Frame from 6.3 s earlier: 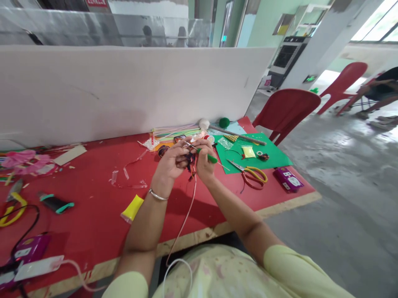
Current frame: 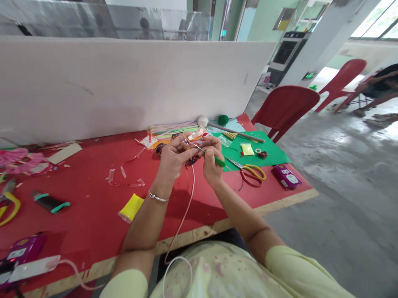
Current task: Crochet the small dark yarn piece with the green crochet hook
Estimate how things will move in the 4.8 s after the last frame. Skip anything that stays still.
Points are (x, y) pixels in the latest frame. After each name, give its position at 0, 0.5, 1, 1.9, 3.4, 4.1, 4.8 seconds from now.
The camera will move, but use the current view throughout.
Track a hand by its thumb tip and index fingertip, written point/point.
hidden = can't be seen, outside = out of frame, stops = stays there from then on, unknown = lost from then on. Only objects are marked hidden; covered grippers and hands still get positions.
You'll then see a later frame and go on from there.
green crochet hook: (216, 160) (210, 164) (215, 168) (229, 157) (212, 151) (202, 140) (192, 131)
small dark yarn piece: (192, 158) (190, 149) (191, 162) (190, 165) (193, 152) (193, 155) (180, 147)
left hand: (200, 151)/(193, 134) (199, 148)/(185, 126) (193, 154)/(197, 138) (193, 161)/(201, 147) (195, 143)/(175, 124) (193, 152)/(187, 130) (178, 140)/(172, 125)
right hand: (208, 150)/(196, 155) (198, 151)/(197, 152) (195, 170)/(199, 158) (210, 159)/(207, 163) (210, 136)/(195, 147) (200, 131)/(199, 145) (184, 143)/(183, 143)

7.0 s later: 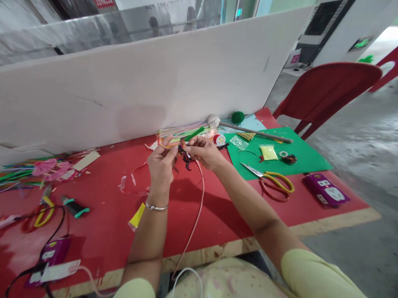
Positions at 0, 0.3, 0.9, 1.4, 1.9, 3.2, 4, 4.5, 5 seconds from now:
green crochet hook: (194, 134) (195, 134) (195, 135) (193, 136) (199, 139) (198, 150) (200, 148) (206, 147) (210, 147)
small dark yarn piece: (185, 154) (185, 154) (185, 155) (185, 155) (187, 156) (184, 160) (185, 159) (185, 158) (183, 163)
left hand: (180, 146)/(173, 135) (180, 147)/(173, 134) (180, 146)/(173, 135) (178, 148)/(173, 135) (181, 148)/(175, 136) (181, 153)/(152, 124) (180, 156)/(159, 128) (180, 157)/(160, 127) (179, 160)/(170, 133)
right hand: (184, 147)/(191, 145) (184, 147)/(191, 145) (182, 148)/(190, 145) (183, 147)/(188, 147) (186, 142)/(186, 143) (186, 141)/(184, 154) (192, 140)/(189, 155) (189, 143)/(190, 156) (191, 149)/(192, 156)

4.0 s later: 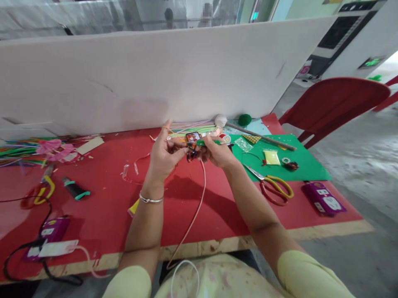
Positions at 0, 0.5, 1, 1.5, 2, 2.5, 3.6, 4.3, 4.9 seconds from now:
green crochet hook: (210, 142) (216, 142) (221, 143) (220, 145) (204, 157) (204, 159) (213, 153) (212, 152) (221, 152)
small dark yarn piece: (194, 152) (194, 151) (192, 156) (192, 154) (187, 157) (183, 159) (188, 159) (187, 160) (183, 164)
left hand: (190, 148)/(172, 119) (190, 149)/(173, 118) (188, 152)/(182, 125) (188, 151)/(181, 124) (186, 148)/(177, 123) (182, 152)/(182, 131) (190, 149)/(184, 129) (186, 147)/(187, 129) (184, 156)/(191, 138)
right hand: (204, 134)/(198, 149) (201, 137)/(199, 150) (202, 143)/(201, 150) (200, 143)/(200, 153) (190, 153)/(186, 153) (191, 159)/(186, 154) (198, 147)/(193, 157) (200, 150)/(190, 153) (201, 154)/(193, 157)

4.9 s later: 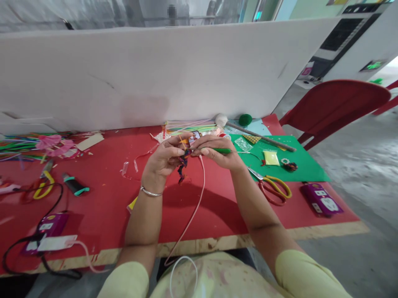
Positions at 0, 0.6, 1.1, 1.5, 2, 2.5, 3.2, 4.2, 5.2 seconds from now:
green crochet hook: (221, 151) (226, 150) (224, 153) (227, 152) (212, 148) (218, 143) (221, 141) (218, 141) (222, 141)
small dark yarn piece: (183, 162) (187, 161) (186, 165) (186, 167) (186, 154) (190, 156) (190, 158) (191, 157) (197, 159)
left hand: (184, 154)/(191, 136) (194, 156)/(197, 137) (188, 159)/(198, 141) (187, 160)/(199, 145) (195, 145)/(183, 124) (195, 146)/(193, 140) (193, 149)/(193, 144) (192, 149)/(191, 138) (196, 146)/(200, 139)
right hand: (201, 152)/(193, 155) (206, 152)/(199, 157) (203, 157)/(196, 158) (205, 158)/(199, 161) (193, 144)/(188, 148) (205, 136)/(197, 142) (205, 140)/(199, 144) (201, 137)/(197, 144) (202, 138)/(201, 146)

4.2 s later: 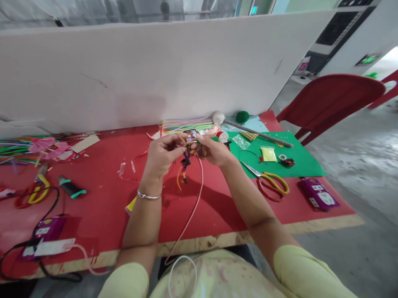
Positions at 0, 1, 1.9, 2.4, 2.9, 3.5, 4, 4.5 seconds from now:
green crochet hook: (215, 139) (218, 139) (217, 140) (218, 140) (219, 141) (206, 151) (210, 152) (211, 145)
small dark yarn piece: (187, 156) (194, 158) (193, 155) (195, 155) (193, 156) (184, 151) (179, 158) (185, 153)
left hand: (189, 148)/(187, 137) (192, 145)/(196, 137) (190, 157)/(194, 143) (193, 155)/(195, 141) (190, 156)/(193, 145) (186, 147)/(183, 133) (179, 150)/(182, 140) (185, 147)/(185, 137)
right hand: (197, 135)/(193, 143) (198, 137)/(197, 144) (197, 141)/(196, 149) (197, 141)/(196, 149) (199, 145)/(198, 153) (191, 148)/(190, 151) (192, 153)/(186, 151) (193, 140)/(190, 150)

